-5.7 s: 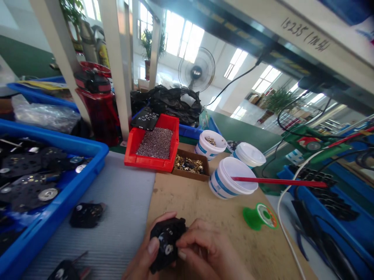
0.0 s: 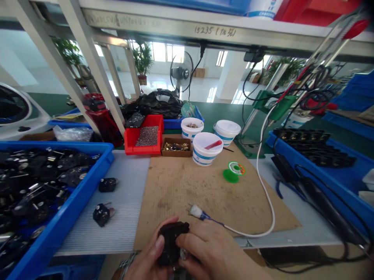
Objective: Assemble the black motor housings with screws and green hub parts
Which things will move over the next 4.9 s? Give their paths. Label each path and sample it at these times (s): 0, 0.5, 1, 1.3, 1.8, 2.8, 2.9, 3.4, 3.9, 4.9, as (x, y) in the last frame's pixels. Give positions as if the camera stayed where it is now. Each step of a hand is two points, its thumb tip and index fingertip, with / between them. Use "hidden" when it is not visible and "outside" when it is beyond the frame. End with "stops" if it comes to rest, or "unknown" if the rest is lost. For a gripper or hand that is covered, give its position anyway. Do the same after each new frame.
black gearbox housing: (172, 243) (185, 265) (173, 248) (170, 242) (172, 243) (172, 242) (172, 242) (174, 239) (174, 239) hidden
black cover plate with motor: (176, 247) (189, 268) (178, 250) (175, 241) (177, 244) (178, 240) (178, 241) (181, 238) (181, 238) hidden
green test connector on white cable: (197, 212) (197, 212) (196, 211) (199, 238) (195, 253) (191, 252) (192, 253) (195, 249) (194, 251) (189, 246)
right hand: (182, 253)/(180, 251) (197, 276)/(193, 260) (200, 220)/(196, 204) (202, 244)/(192, 223) (198, 262)/(188, 238) (192, 258)/(187, 235) (192, 258)/(188, 235) (200, 243)/(196, 254) (197, 241)/(197, 258) (195, 239)/(194, 252)

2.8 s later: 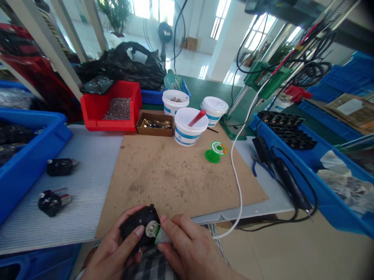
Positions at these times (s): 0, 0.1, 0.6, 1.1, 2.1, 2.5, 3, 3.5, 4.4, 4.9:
black gearbox housing: (140, 228) (140, 228) (143, 225) (143, 225) hidden hidden hidden (87, 206) (110, 198) (113, 197)
black cover plate with motor: (145, 227) (146, 227) (148, 224) (150, 224) hidden hidden hidden (88, 209) (111, 199) (113, 198)
green test connector on white cable: (162, 235) (163, 235) (167, 231) (167, 231) (162, 227) (171, 214) (189, 183) hidden hidden hidden
green solder spool: (216, 152) (216, 152) (216, 152) (216, 152) (216, 152) (216, 152) (210, 153) (120, 193) (89, 206) (97, 205)
right hand: (160, 243)/(158, 220) (161, 243)/(158, 219) (170, 227)/(166, 237) (169, 224)/(167, 241) (167, 222)/(166, 234) (175, 208)/(172, 220) (208, 152)/(212, 141) (126, 191)/(124, 162) (115, 175)/(117, 181) (116, 176)/(113, 182)

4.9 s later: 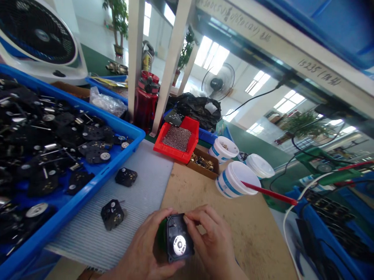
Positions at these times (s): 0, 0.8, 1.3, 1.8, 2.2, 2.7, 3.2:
green solder spool: (162, 240) (164, 237) (161, 235) (163, 235) (164, 235) (164, 235) (164, 230)
left hand: (175, 256)/(170, 213) (179, 264)/(172, 217) (178, 259)/(174, 215) (180, 267)/(174, 213) (177, 263)/(170, 212) (180, 265)/(171, 213) (179, 260)/(174, 213)
right hand: (189, 217)/(184, 222) (187, 223)/(183, 223) (180, 178)/(176, 177) (180, 175)/(180, 178) (183, 213)/(180, 218) (178, 219)/(174, 220) (190, 184)/(187, 183)

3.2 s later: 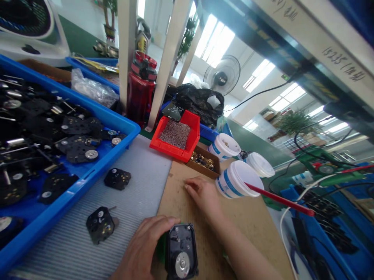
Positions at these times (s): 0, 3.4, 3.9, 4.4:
black gearbox housing: (181, 251) (186, 248) (187, 244) (190, 252)
black cover plate with motor: (182, 256) (183, 248) (185, 240) (190, 247)
green solder spool: (162, 247) (198, 256) (192, 267) (177, 275)
left hand: (179, 277)/(174, 224) (188, 259)/(185, 242) (191, 267)/(186, 224) (195, 269)/(193, 235)

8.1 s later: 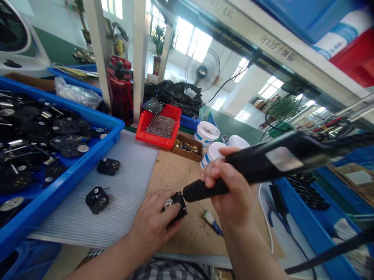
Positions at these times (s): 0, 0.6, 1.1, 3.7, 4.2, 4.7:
green test connector on white cable: (209, 217) (209, 217) (209, 217) hidden hidden (199, 260)
black electric screwdriver: (257, 165) (271, 180) (272, 180) (293, 216) stops
right hand: (219, 165)/(223, 154) (239, 176)/(236, 166) (239, 178)/(235, 167) unknown

